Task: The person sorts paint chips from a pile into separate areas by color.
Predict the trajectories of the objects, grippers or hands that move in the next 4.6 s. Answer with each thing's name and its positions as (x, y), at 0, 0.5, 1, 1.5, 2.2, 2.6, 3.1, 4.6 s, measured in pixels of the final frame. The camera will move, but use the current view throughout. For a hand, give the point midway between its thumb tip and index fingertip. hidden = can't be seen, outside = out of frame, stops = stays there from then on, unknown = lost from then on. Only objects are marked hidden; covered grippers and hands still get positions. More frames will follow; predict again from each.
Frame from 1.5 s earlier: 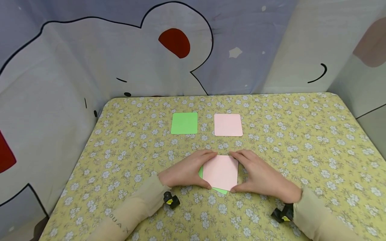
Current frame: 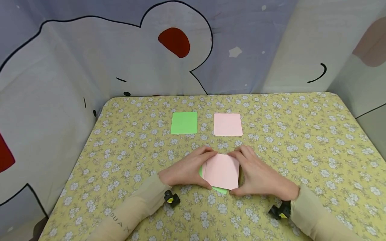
pink square paint chip: (222, 171) (223, 164) (225, 154) (228, 140) (230, 124) (229, 117) (228, 122) (228, 125)
left hand: (214, 168) (213, 162) (214, 153) (216, 140) (218, 124) (218, 118) (218, 121) (219, 124)
right hand: (226, 172) (228, 166) (233, 156) (237, 142) (236, 124) (235, 117) (232, 121) (232, 122)

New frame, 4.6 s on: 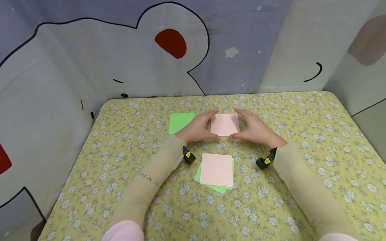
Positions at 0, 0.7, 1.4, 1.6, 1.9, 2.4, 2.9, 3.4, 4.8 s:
pink square paint chip: (217, 170) (217, 170) (217, 170) (217, 170) (217, 170) (216, 169) (216, 169) (216, 169) (219, 160)
left hand: (217, 124) (215, 136) (210, 151) (209, 155) (208, 164) (207, 167) (208, 167) (208, 168) (209, 159)
right hand: (229, 122) (230, 132) (226, 149) (225, 153) (223, 162) (223, 167) (223, 168) (221, 168) (226, 160)

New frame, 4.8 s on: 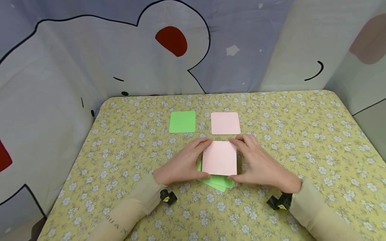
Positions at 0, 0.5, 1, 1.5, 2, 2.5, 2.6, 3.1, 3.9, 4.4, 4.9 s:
pink square paint chip: (220, 158) (223, 149) (226, 133) (228, 116) (227, 114) (225, 122) stops
left hand: (209, 157) (212, 149) (215, 133) (217, 116) (217, 114) (217, 122) (217, 122) (217, 120) (218, 121) (219, 127) (218, 138)
right hand: (227, 158) (229, 150) (232, 134) (234, 118) (231, 115) (227, 123) (228, 123) (229, 121) (228, 121) (230, 125) (231, 130)

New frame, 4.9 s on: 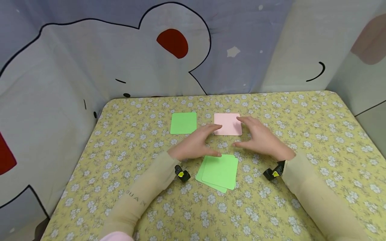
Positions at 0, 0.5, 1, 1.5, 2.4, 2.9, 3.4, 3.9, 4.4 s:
green square paint chip: (219, 171) (219, 171) (219, 171) (219, 171) (219, 170) (219, 169) (219, 168) (218, 163) (217, 158)
right hand: (232, 131) (232, 139) (231, 150) (230, 159) (226, 167) (224, 168) (223, 169) (222, 164) (221, 159)

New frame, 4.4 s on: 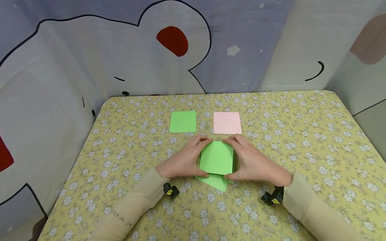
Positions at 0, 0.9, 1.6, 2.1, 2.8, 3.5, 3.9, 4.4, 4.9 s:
green square paint chip: (217, 157) (206, 144) (191, 124) (185, 111) (183, 120) stops
left hand: (209, 156) (198, 143) (183, 125) (178, 113) (176, 121) (177, 121) (178, 120) (183, 120) (189, 125)
right hand: (221, 157) (217, 145) (201, 125) (194, 112) (189, 121) (189, 121) (190, 119) (196, 118) (203, 122)

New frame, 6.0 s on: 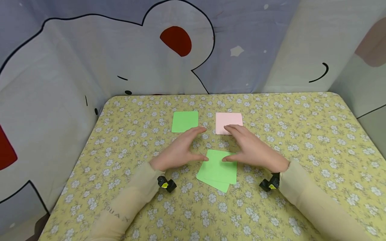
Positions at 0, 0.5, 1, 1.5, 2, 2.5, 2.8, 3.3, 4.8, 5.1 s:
green square paint chip: (220, 166) (220, 166) (220, 166) (220, 166) (220, 166) (220, 166) (220, 165) (221, 165) (208, 140) (201, 134)
left hand: (205, 142) (210, 150) (214, 157) (214, 161) (214, 160) (214, 162) (215, 162) (215, 162) (199, 140) (192, 134)
right hand: (221, 142) (227, 150) (228, 157) (227, 162) (226, 163) (226, 164) (226, 165) (225, 166) (217, 140) (210, 134)

